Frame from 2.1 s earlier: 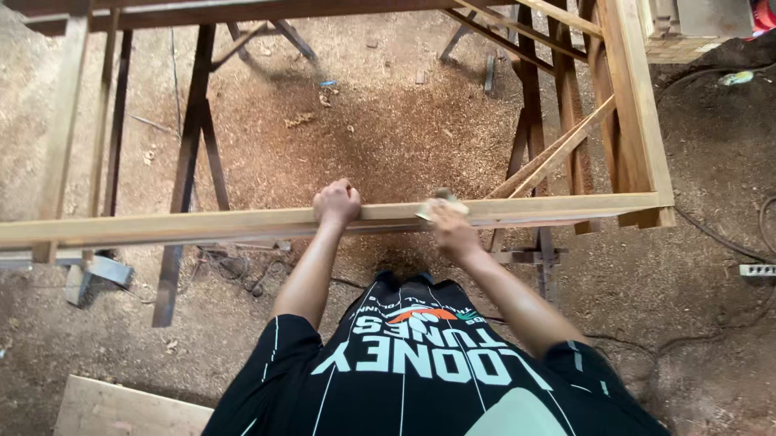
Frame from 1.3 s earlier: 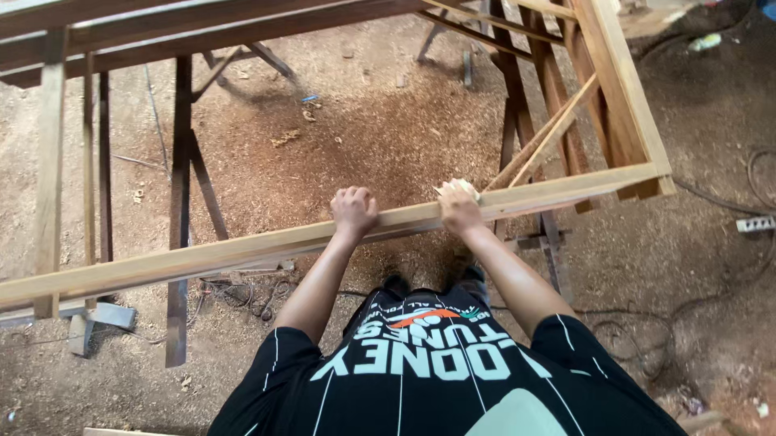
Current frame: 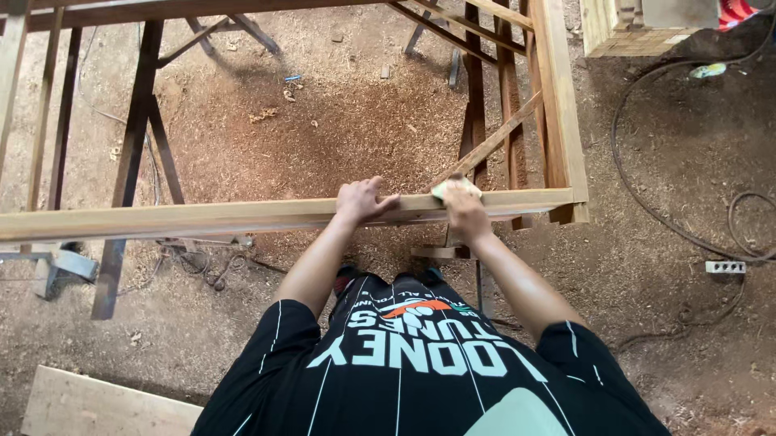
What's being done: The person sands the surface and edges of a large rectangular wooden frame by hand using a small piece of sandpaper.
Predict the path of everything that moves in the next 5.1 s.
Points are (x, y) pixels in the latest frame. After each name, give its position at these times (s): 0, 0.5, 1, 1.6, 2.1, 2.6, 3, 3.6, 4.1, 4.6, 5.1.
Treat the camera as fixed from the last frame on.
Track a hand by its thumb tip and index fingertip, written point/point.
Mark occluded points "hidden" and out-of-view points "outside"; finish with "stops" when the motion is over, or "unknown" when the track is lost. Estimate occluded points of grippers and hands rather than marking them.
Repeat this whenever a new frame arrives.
small piece of sandpaper: (456, 189) (473, 192) (484, 195) (483, 185) (497, 180) (516, 182) (536, 187) (562, 186) (578, 179) (591, 204) (581, 170)
left hand: (398, 197)/(377, 183) (399, 193)/(377, 186) (399, 191)/(377, 183) (396, 190)/(377, 184) (394, 191)/(375, 189) (394, 194)/(375, 195) (396, 194)/(379, 191) (495, 209)/(490, 186) (526, 187)/(511, 186) (522, 190)/(505, 194) (527, 182)/(505, 191)
right hand: (439, 193)/(440, 193) (466, 201)/(462, 198) (478, 205)/(472, 201) (470, 190)/(468, 187) (482, 182)/(475, 182) (500, 181)/(496, 190) (524, 188)/(515, 183) (544, 184)/(537, 185) (566, 186)/(562, 177) (589, 211)/(580, 202) (575, 176)/(571, 167)

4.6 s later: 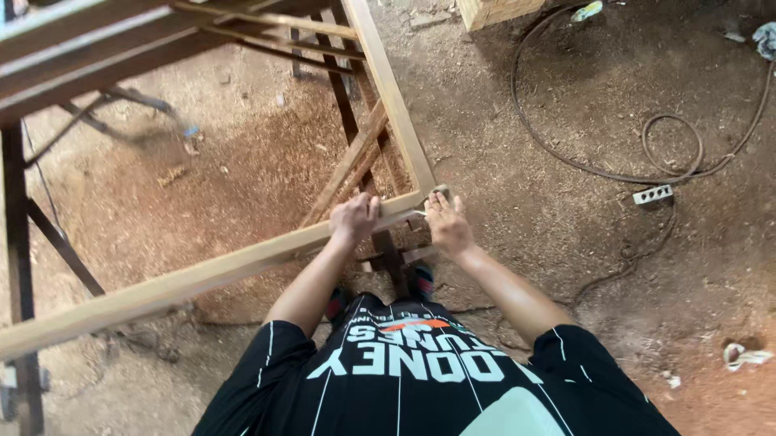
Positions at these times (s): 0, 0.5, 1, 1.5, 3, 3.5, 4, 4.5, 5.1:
small piece of sandpaper: (434, 201) (422, 168) (422, 159) (416, 138) (420, 146) (436, 186) (428, 179) (420, 135) (405, 123)
left hand: (377, 201)/(366, 208) (374, 194)/(362, 207) (372, 194)/(358, 201) (366, 195)/(351, 194) (375, 165)/(376, 176) (394, 185)/(384, 171) (397, 182)/(383, 168) (399, 184)/(389, 178) (436, 163)/(403, 154)
right hand: (431, 209)/(426, 200) (416, 176)/(415, 166) (417, 161)/(413, 161) (417, 144)/(412, 143) (428, 156)/(426, 154) (448, 203)/(428, 187) (446, 181)/(428, 185) (425, 145)/(412, 144) (409, 126)/(399, 129)

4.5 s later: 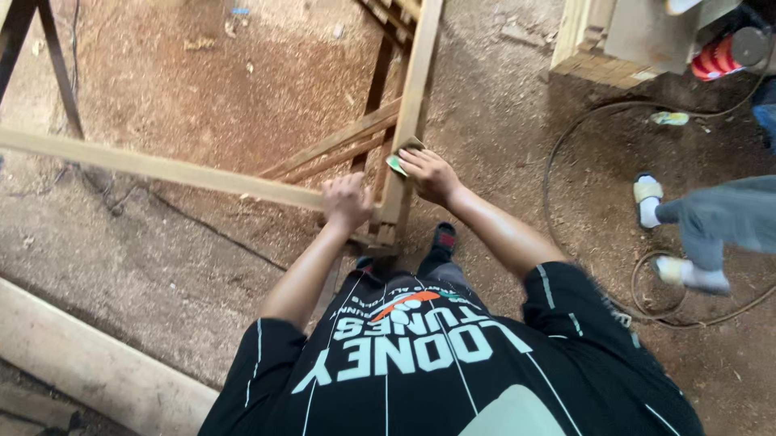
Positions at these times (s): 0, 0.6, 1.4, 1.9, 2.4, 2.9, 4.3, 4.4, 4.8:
small piece of sandpaper: (405, 159) (403, 137) (415, 82) (418, 69) (420, 78) (428, 45) (413, 82) (409, 84) (427, 52)
left hand: (366, 189)/(361, 177) (409, 191)/(384, 165) (413, 186)/(386, 167) (414, 183)/(388, 167) (412, 183)/(387, 166) (414, 180)/(386, 166) (416, 173)/(380, 163) (415, 164)/(378, 159) (408, 122)/(383, 122)
right hand: (404, 170)/(393, 163) (404, 143)/(394, 140) (410, 102)/(405, 99) (412, 91)/(409, 90) (417, 104)/(410, 100) (429, 58)/(427, 69) (438, 81)/(411, 95) (431, 89)/(411, 101) (437, 59)/(425, 61)

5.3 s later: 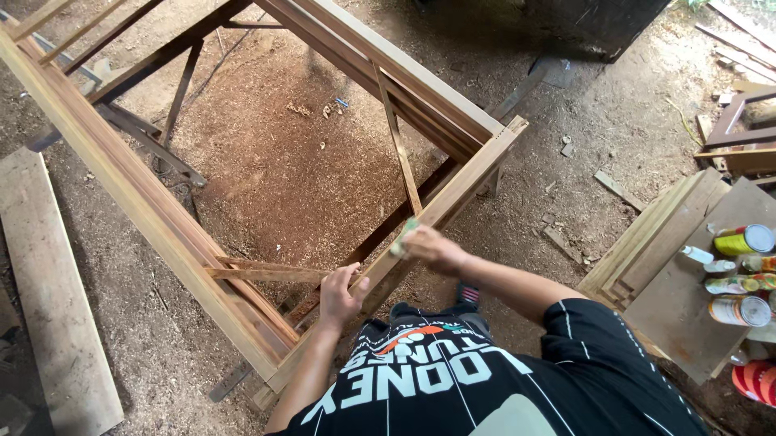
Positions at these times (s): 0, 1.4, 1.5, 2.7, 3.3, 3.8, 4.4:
small piece of sandpaper: (406, 239) (444, 196) (466, 176) (469, 176) (502, 138) (503, 129) (504, 137)
left hand: (366, 278)/(358, 264) (400, 248)/(389, 238) (400, 246)/(387, 234) (392, 234)/(383, 239) (390, 233)/(379, 237) (389, 234)/(383, 243) (390, 234)/(387, 241)
right hand: (414, 251)/(395, 252) (435, 210)/(435, 215) (447, 189)/(444, 183) (470, 185)/(463, 188) (491, 152)/(488, 158) (487, 148)/(481, 136) (491, 151)/(487, 138)

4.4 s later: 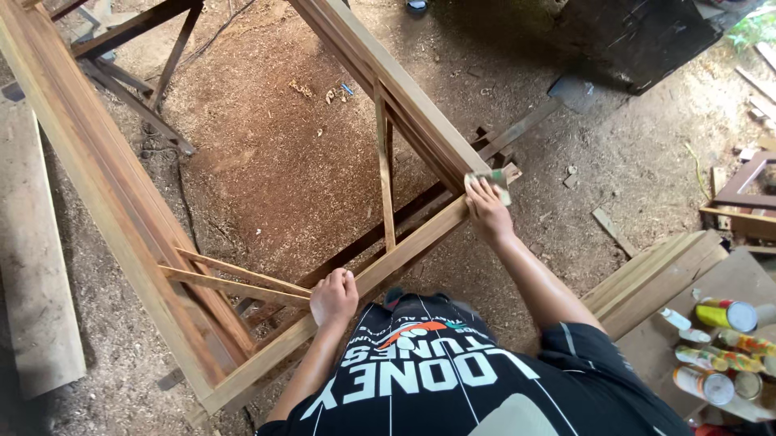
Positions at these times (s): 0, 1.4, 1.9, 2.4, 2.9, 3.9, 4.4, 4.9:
small piece of sandpaper: (487, 185) (485, 153) (478, 144) (468, 134) (463, 124) (456, 125) stops
left hand: (347, 272)/(345, 276) (454, 208)/(444, 198) (448, 197)/(437, 195) (448, 198)/(441, 197) (457, 200)/(445, 204) (470, 220)/(442, 211) (474, 217)/(446, 209) (476, 214)/(446, 201)
right hand: (471, 198)/(470, 182) (478, 173)/(469, 161) (473, 167)/(464, 157) (460, 155)/(453, 144) (455, 148)/(452, 146) (452, 144)/(447, 135) (448, 135)/(442, 127) (457, 138)/(444, 131)

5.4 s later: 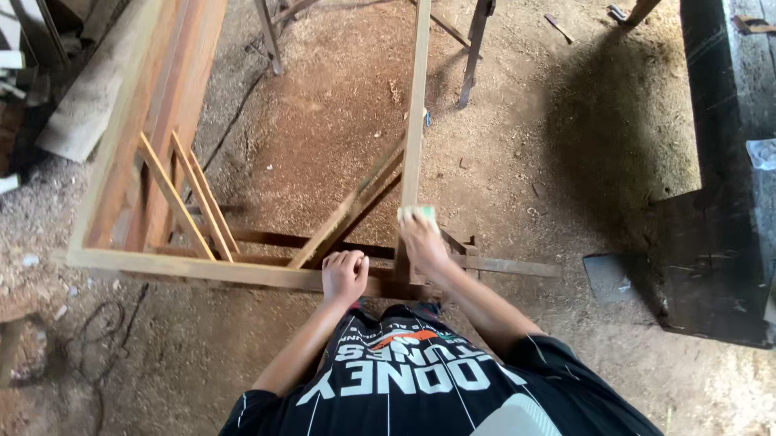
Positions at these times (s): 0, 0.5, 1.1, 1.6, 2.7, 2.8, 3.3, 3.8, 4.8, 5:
small piece of sandpaper: (417, 218) (413, 252) (412, 251) (418, 244) (424, 207) (419, 223) (409, 220) (416, 213) (414, 171) (417, 117)
left hand: (365, 257)/(361, 258) (365, 252)/(362, 259) (365, 254)/(363, 260) (367, 258)/(366, 264) (403, 265)/(390, 255) (410, 260)/(388, 252) (407, 260)/(387, 250) (412, 261)/(392, 251) (391, 229)/(392, 243) (392, 230)/(388, 247)
right hand: (410, 238)/(405, 217) (408, 280)/(402, 260) (405, 282)/(403, 260) (412, 266)/(410, 250) (422, 227)/(414, 224) (423, 243)/(418, 245) (419, 231)/(407, 227) (419, 224)/(415, 220) (421, 180)/(415, 183) (422, 131)/(417, 134)

